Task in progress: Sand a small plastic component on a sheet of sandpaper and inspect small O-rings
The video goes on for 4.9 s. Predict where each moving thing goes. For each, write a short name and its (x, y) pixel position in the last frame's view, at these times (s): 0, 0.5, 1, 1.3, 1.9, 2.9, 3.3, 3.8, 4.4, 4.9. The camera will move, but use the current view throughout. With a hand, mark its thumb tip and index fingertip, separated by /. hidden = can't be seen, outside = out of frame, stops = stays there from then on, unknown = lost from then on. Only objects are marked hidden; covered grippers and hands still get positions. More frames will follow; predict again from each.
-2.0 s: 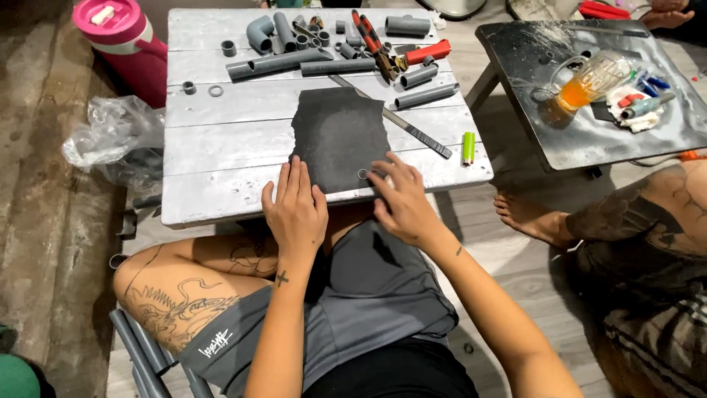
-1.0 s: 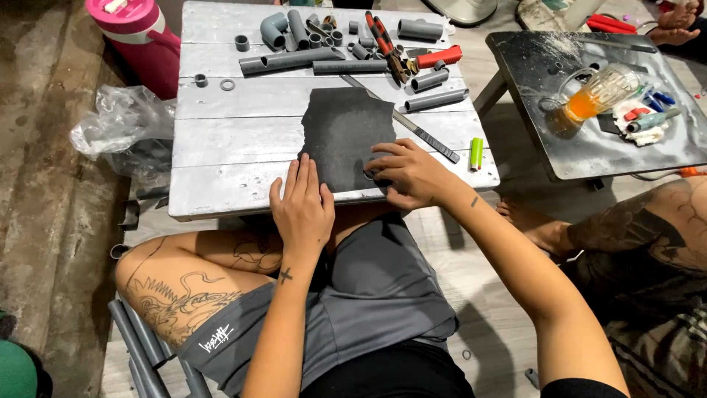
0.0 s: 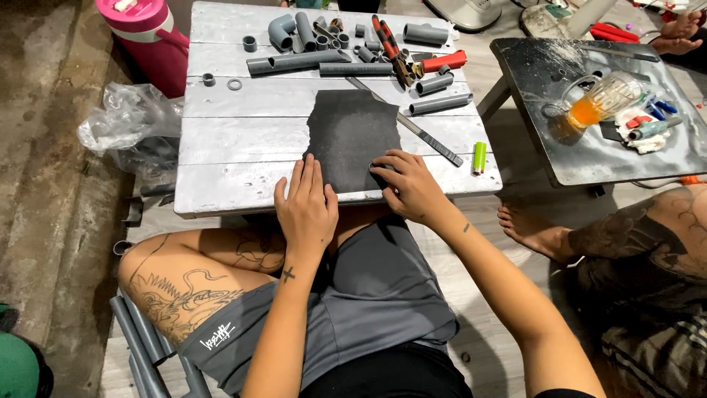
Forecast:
small thin gray plastic ring: (374, 168) (380, 161) (378, 160) (377, 160) hidden hidden hidden (377, 184) (377, 178) (378, 176)
left hand: (326, 184)/(318, 162) (325, 183)/(317, 162) (326, 185)/(317, 163) (325, 186)/(317, 163) (325, 185)/(317, 163) (330, 186)/(323, 162) (328, 184)/(322, 162) (377, 191)/(361, 161) stops
right hand: (386, 188)/(372, 172) (391, 185)/(378, 163) (391, 172)/(382, 162) (381, 162)/(376, 164) (383, 165)/(376, 167) (382, 172)/(377, 170) (392, 184)/(389, 187) (378, 190)/(378, 183) (382, 189)/(379, 185) (384, 172)/(383, 171)

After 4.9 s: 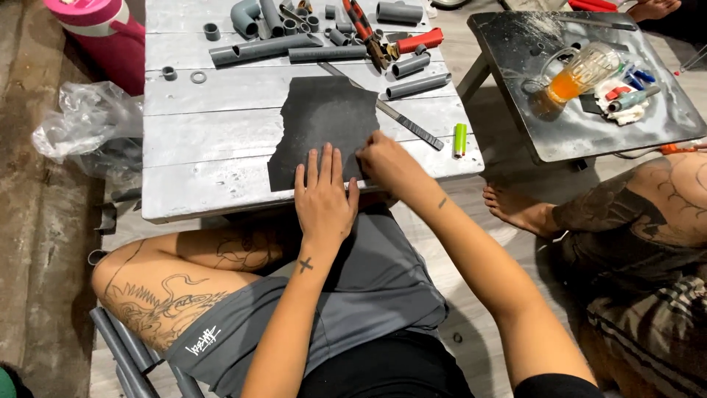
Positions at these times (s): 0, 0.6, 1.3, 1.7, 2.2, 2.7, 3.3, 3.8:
small thin gray plastic ring: (337, 137) (313, 98) stops
right hand: (364, 161)/(363, 161) (375, 160)/(365, 152) (360, 172)/(357, 170) (366, 157)/(366, 156) (367, 169)/(366, 171) (365, 159)/(365, 164) (356, 157)/(348, 155) (371, 180)/(360, 174)

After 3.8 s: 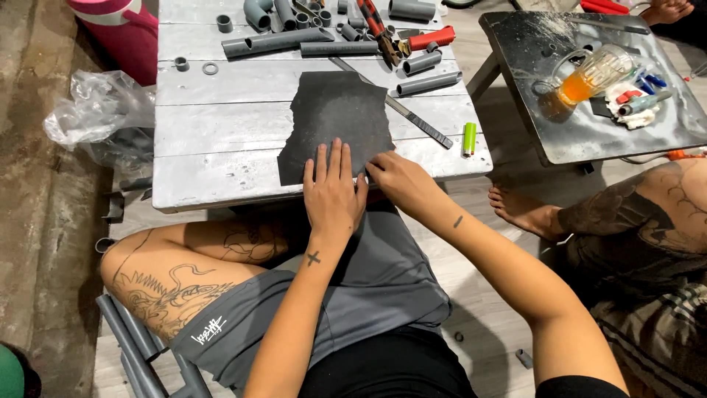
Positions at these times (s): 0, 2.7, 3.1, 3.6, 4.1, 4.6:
low white plank table: (318, 91) (368, 54) (297, 56) (299, 52) (298, 55) (301, 50)
right hand: (380, 176)/(370, 169) (441, 91)/(441, 87) (424, 92)/(428, 93) (420, 87)/(427, 51) (412, 82)/(433, 45) (432, 86)/(444, 63)

